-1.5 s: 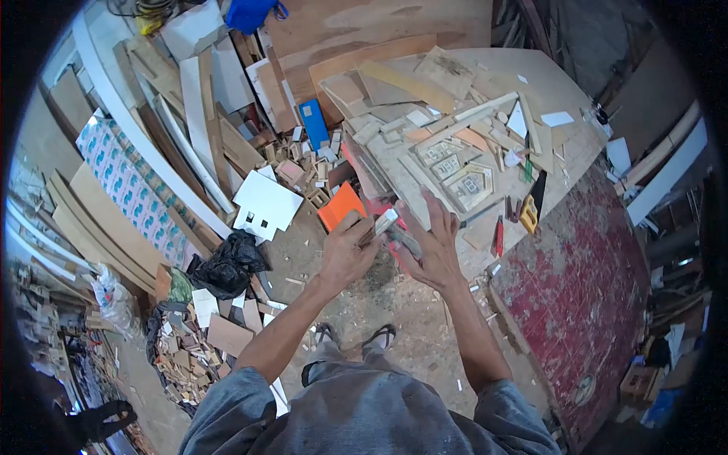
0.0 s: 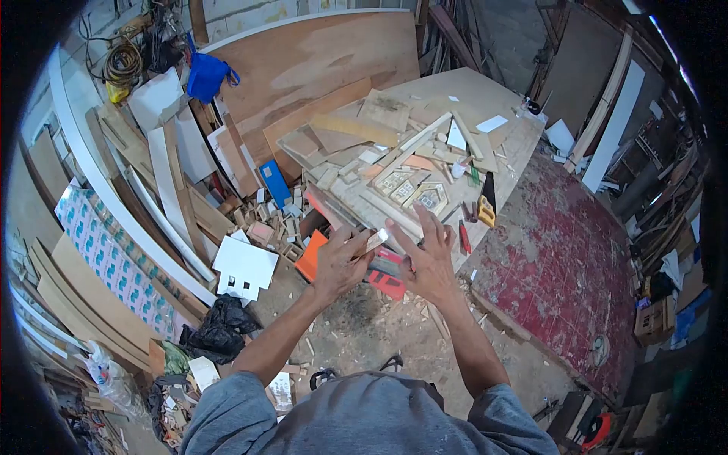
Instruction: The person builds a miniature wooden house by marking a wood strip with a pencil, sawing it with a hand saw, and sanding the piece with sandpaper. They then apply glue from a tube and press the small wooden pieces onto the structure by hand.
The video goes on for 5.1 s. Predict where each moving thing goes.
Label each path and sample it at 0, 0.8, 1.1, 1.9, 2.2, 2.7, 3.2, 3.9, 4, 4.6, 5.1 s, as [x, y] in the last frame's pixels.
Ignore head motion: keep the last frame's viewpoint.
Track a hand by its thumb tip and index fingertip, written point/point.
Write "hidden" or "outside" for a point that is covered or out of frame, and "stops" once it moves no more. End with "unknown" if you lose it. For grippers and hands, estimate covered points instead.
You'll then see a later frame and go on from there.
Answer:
short pale wooden strip: [372, 242] [440, 219] [443, 201] [425, 147] [434, 140] [444, 137] [466, 154] [458, 153] [462, 152] [460, 147] [460, 145]
small thin wooden piece: hidden hidden hidden hidden hidden hidden [440, 150] [445, 150] [443, 145] [450, 136] [451, 136]
left hand: [374, 250]/[374, 228] [435, 231]/[437, 215] [432, 209]/[441, 193] [417, 152]/[423, 138] [433, 143]/[434, 133] [449, 141]/[448, 140] [444, 155]/[439, 142] [445, 157]/[445, 151] [443, 148]/[443, 145] [446, 138]/[447, 136] [449, 140]/[449, 136]
right hand: [411, 263]/[392, 224] [456, 256]/[461, 214] [468, 224]/[460, 189] [451, 163]/[439, 129] [458, 165]/[448, 133] [454, 162]/[460, 147] [461, 164]/[466, 152] [454, 161]/[459, 150] [457, 162]/[465, 148] [461, 157]/[467, 142] [463, 157]/[469, 140]

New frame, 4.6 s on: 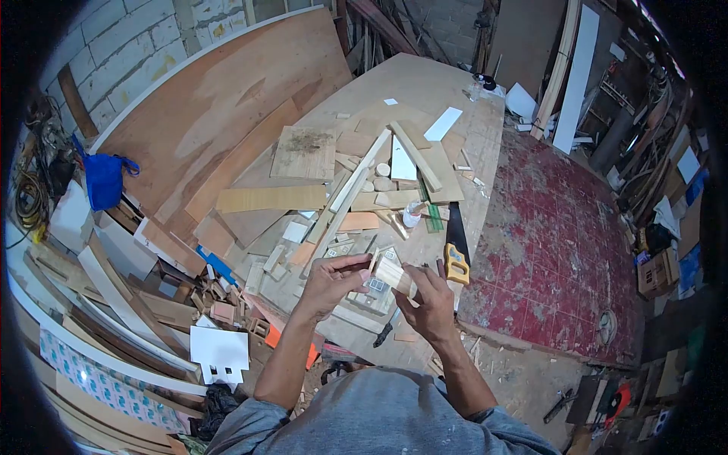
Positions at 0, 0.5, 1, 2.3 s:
short pale wooden strip: [395, 276] [393, 275] [393, 275] [405, 295]
small thin wooden piece: [374, 260] [376, 261] [378, 257] [402, 252]
left hand: [367, 273]/[370, 257] [372, 276]/[373, 258] [372, 272]/[373, 256] [403, 280]/[402, 247]
right hand: [399, 294]/[406, 266] [402, 293]/[408, 268] [401, 293]/[408, 266] [424, 283]/[435, 255]

